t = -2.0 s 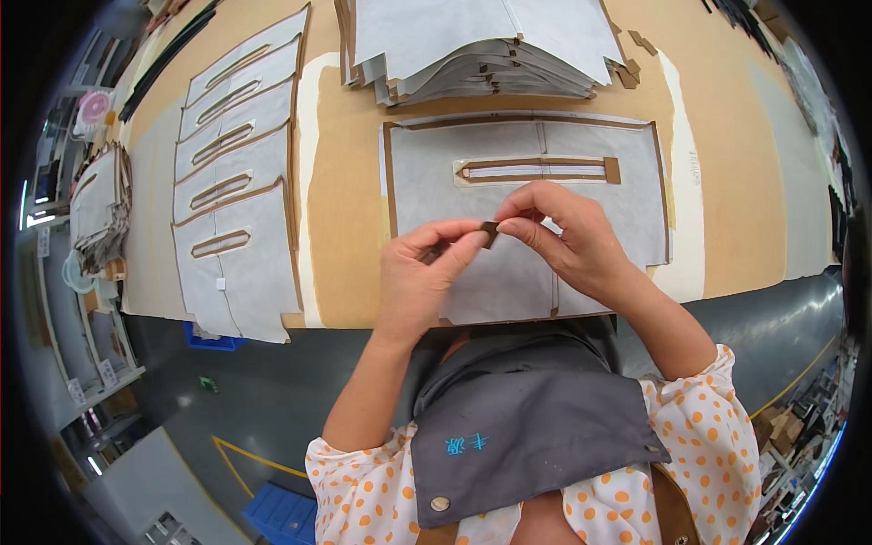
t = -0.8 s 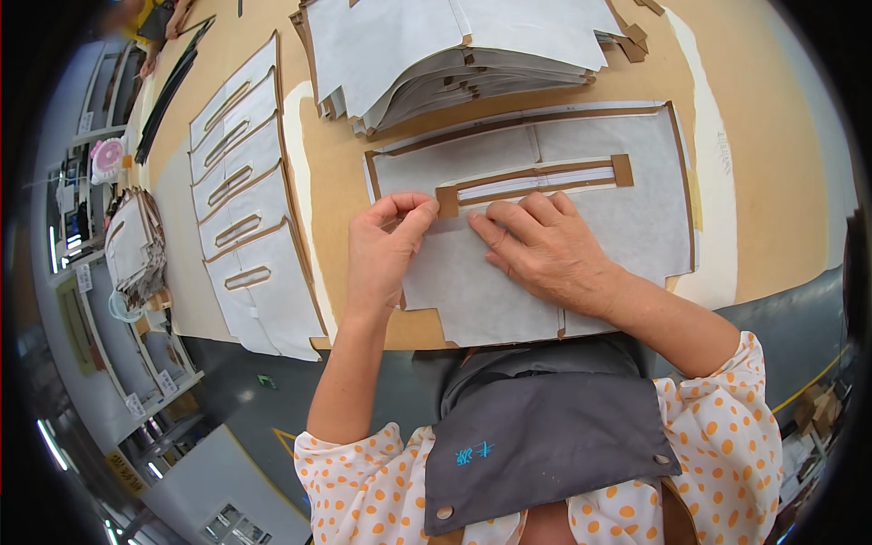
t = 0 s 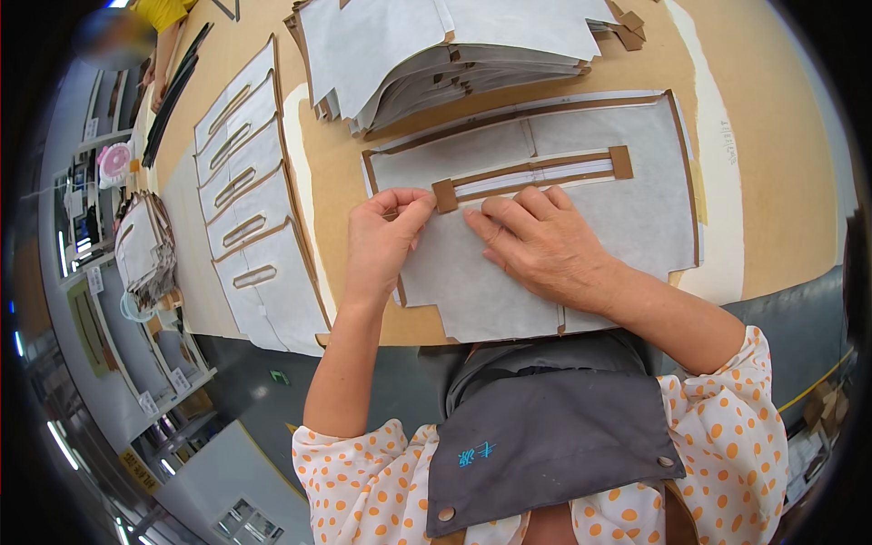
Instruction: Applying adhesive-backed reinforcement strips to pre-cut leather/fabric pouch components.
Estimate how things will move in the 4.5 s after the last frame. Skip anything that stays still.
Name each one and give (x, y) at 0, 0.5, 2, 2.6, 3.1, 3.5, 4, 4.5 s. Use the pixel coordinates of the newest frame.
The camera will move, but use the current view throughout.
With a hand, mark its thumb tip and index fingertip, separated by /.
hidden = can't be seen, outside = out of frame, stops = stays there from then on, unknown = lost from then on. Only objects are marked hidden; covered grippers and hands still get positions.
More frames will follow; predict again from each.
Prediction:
left hand: (432, 197)/(429, 199) (433, 196)/(430, 198) (442, 181)/(428, 186) (464, 223)/(452, 183) (464, 225)/(453, 182) (456, 221)/(449, 181) (454, 223)/(436, 177) (458, 218)/(449, 178)
right hand: (501, 247)/(480, 217) (499, 248)/(481, 216) (493, 253)/(466, 205) (631, 201)/(629, 152) (618, 218)/(624, 156) (622, 224)/(619, 155) stops

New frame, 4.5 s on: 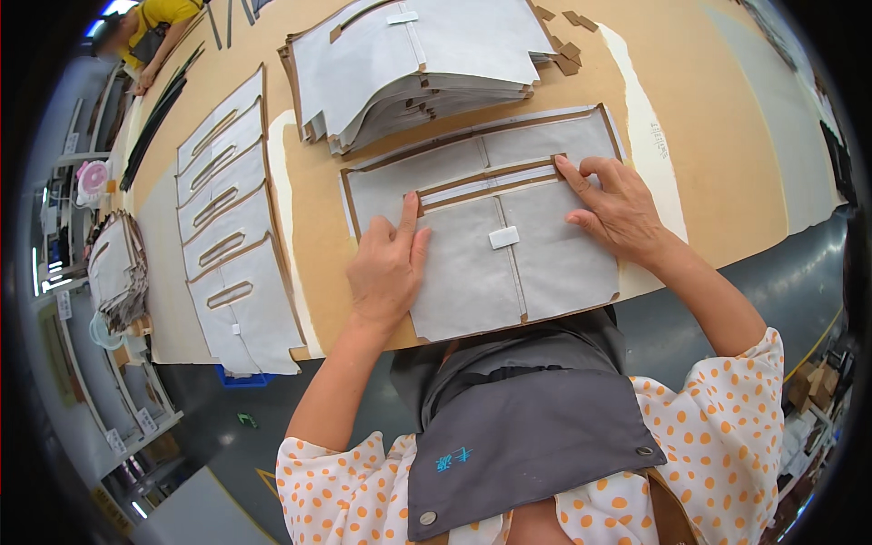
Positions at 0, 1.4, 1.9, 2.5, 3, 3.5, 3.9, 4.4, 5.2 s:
gray slotted pouch panel with brown trim: (499, 219) (469, 142) (431, 28) (404, 32) stops
gray slotted pouch panel with brown trim: (243, 311) (243, 311) (243, 311) (243, 311) (238, 321) (336, 288) (475, 231) (492, 226) (498, 226)
small brown reinforcement patch: (413, 204) (329, 149) (345, 31) (328, 39) stops
left hand: (423, 233)/(415, 197) (311, 204)/(317, 198) (296, 94)/(287, 101) (311, 309)/(314, 297) (279, 374)/(281, 366) (289, 369)/(281, 360) (376, 248)/(374, 234) (394, 235)/(393, 218) (403, 235)/(412, 214)
right hand: (569, 221)/(562, 161) (649, 50)/(636, 34) outside (291, 237)/(282, 220) (268, 280)/(267, 265) (435, 153)/(445, 144) (596, 114)/(597, 111) (603, 141)/(608, 115) (612, 144)/(618, 114)

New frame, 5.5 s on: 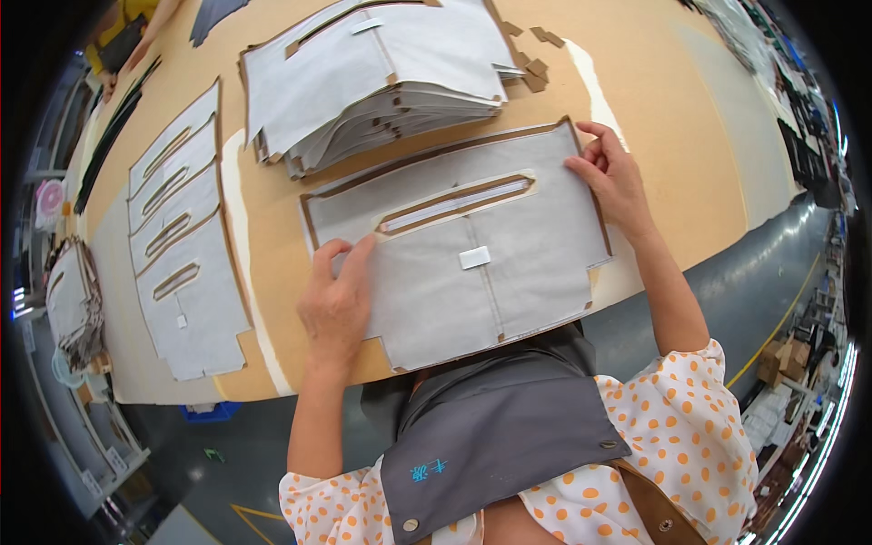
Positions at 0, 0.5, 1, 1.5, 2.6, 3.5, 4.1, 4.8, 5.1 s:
small brown reinforcement patch: hidden hidden hidden hidden hidden (490, 315) (561, 182) (530, 190) (532, 189)
left hand: (358, 263)/(369, 241) (354, 268)/(369, 239) (353, 265)/(365, 243) (344, 274)/(362, 242) (358, 249)/(378, 229) (474, 256)/(509, 236) (525, 243)/(535, 223) (519, 244)/(531, 223) (518, 246)/(533, 222)
right hand: (570, 160)/(579, 128) (577, 167)/(589, 132) (556, 225)/(548, 205) (559, 227)/(546, 206) (562, 223)/(554, 204) (503, 304)/(504, 293) (572, 168)/(570, 172) (533, 171)/(542, 180) (534, 169)/(542, 178)

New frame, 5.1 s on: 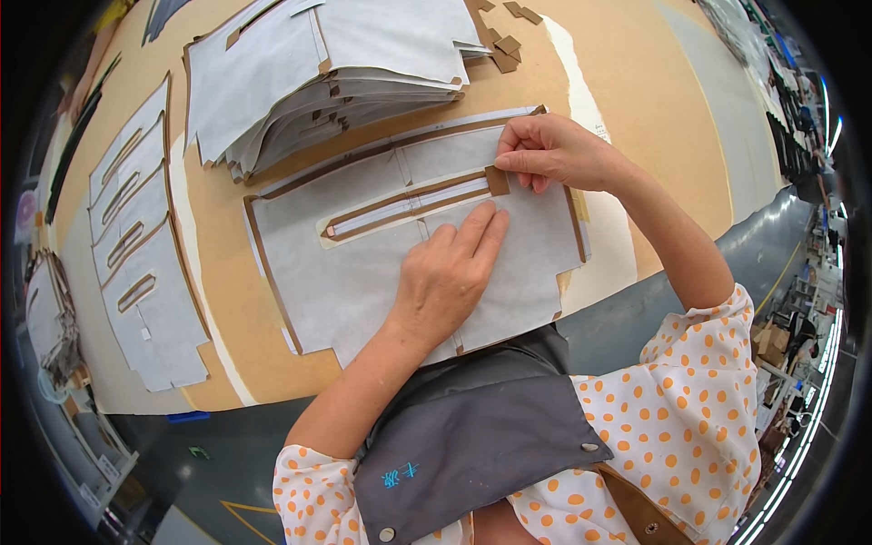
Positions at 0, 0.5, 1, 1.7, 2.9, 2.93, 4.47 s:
left hand: (481, 244)/(497, 219) (478, 248)/(497, 218) (478, 248)/(499, 219) (480, 248)/(500, 217) (480, 157)/(456, 145) (473, 153)/(450, 144) (399, 245)/(445, 230)
right hand: (499, 159)/(509, 168) (498, 159)/(510, 168) (499, 159)/(511, 168) (496, 157)/(511, 166) (510, 226)/(499, 198) (514, 226)/(505, 200) (423, 315)/(422, 310)

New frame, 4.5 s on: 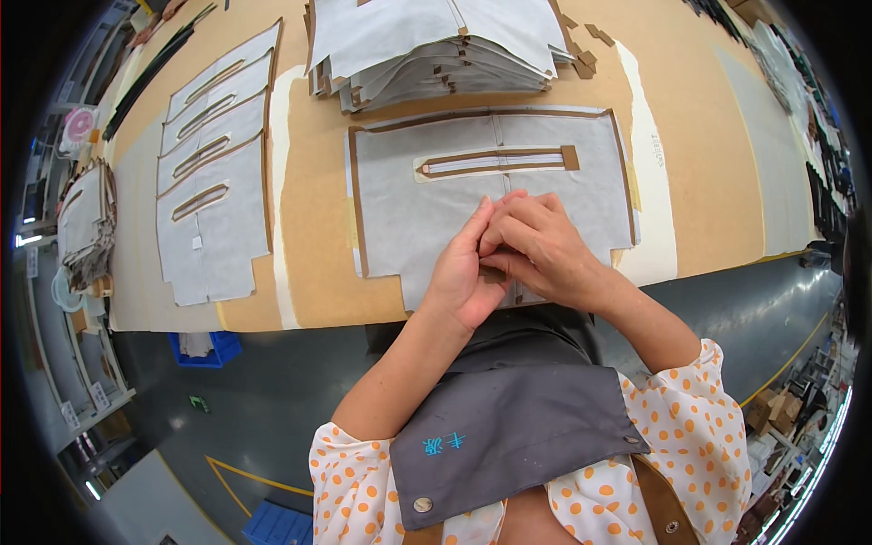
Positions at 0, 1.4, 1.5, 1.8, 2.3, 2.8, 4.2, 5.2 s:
small brown reinforcement patch: (490, 264) (386, 208) (382, 212) (401, 196) (418, 186) (415, 183) stops
bunch of small brown patches: (488, 270) hidden hidden hidden (366, 187) (367, 183) (373, 180) hidden
left hand: (482, 196)/(520, 194) (371, 208)/(369, 204) (369, 208)/(368, 205) (391, 190)/(388, 190) (404, 178)/(401, 180) (405, 175)/(400, 178) (405, 172)/(398, 174) (420, 209)/(413, 170)
right hand: (492, 262)/(493, 253) (473, 238)/(455, 200) (470, 239)/(450, 200) (461, 243)/(443, 196) (461, 245)/(444, 199) (458, 246)/(442, 201) (444, 246)/(431, 193) (567, 212)/(567, 163)

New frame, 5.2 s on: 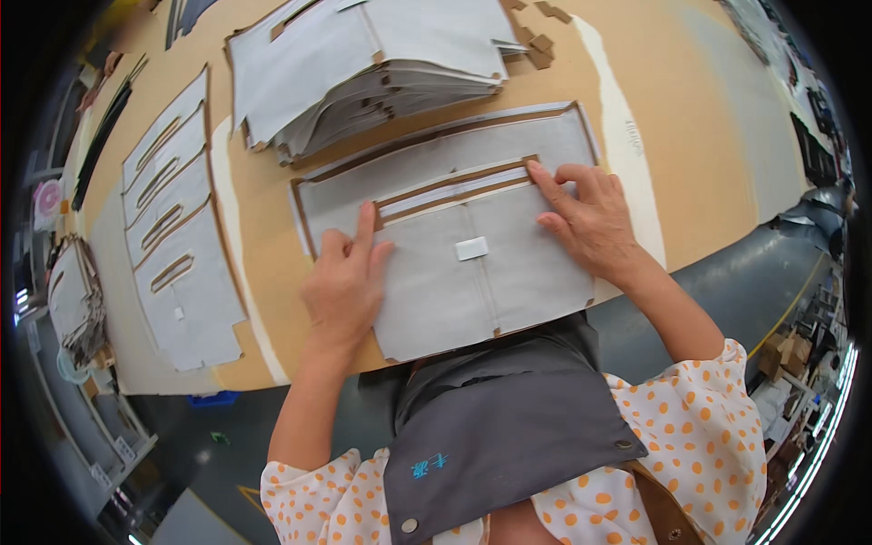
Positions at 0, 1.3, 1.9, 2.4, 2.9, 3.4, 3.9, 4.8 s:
gray slotted pouch panel with brown trim: (466, 232) (469, 218) (462, 206) (393, 12) (380, 19) stops
gray slotted pouch panel with brown trim: (187, 298) (187, 298) (187, 298) (187, 298) (187, 318) (209, 282) (233, 298) (224, 335)
small brown reinforcement patch: (533, 168) (539, 164) (613, 122) outside outside stops
small brown reinforcement patch: (372, 215) (374, 206) (290, 226) (314, 5) (262, 26) stops
left hand: (385, 245)/(370, 206) (390, 238)/(373, 198) (290, 243)/(288, 232) (240, 74)/(235, 81) (160, 315)/(157, 312) (169, 312)/(165, 313) (186, 341)/(182, 340) unknown
right hand: (542, 222)/(536, 169) (581, 106)/(583, 98) (672, 89)/(657, 63) outside (223, 205)/(214, 192) (228, 197)/(222, 183) (242, 220)/(238, 210) (252, 246)/(236, 238)

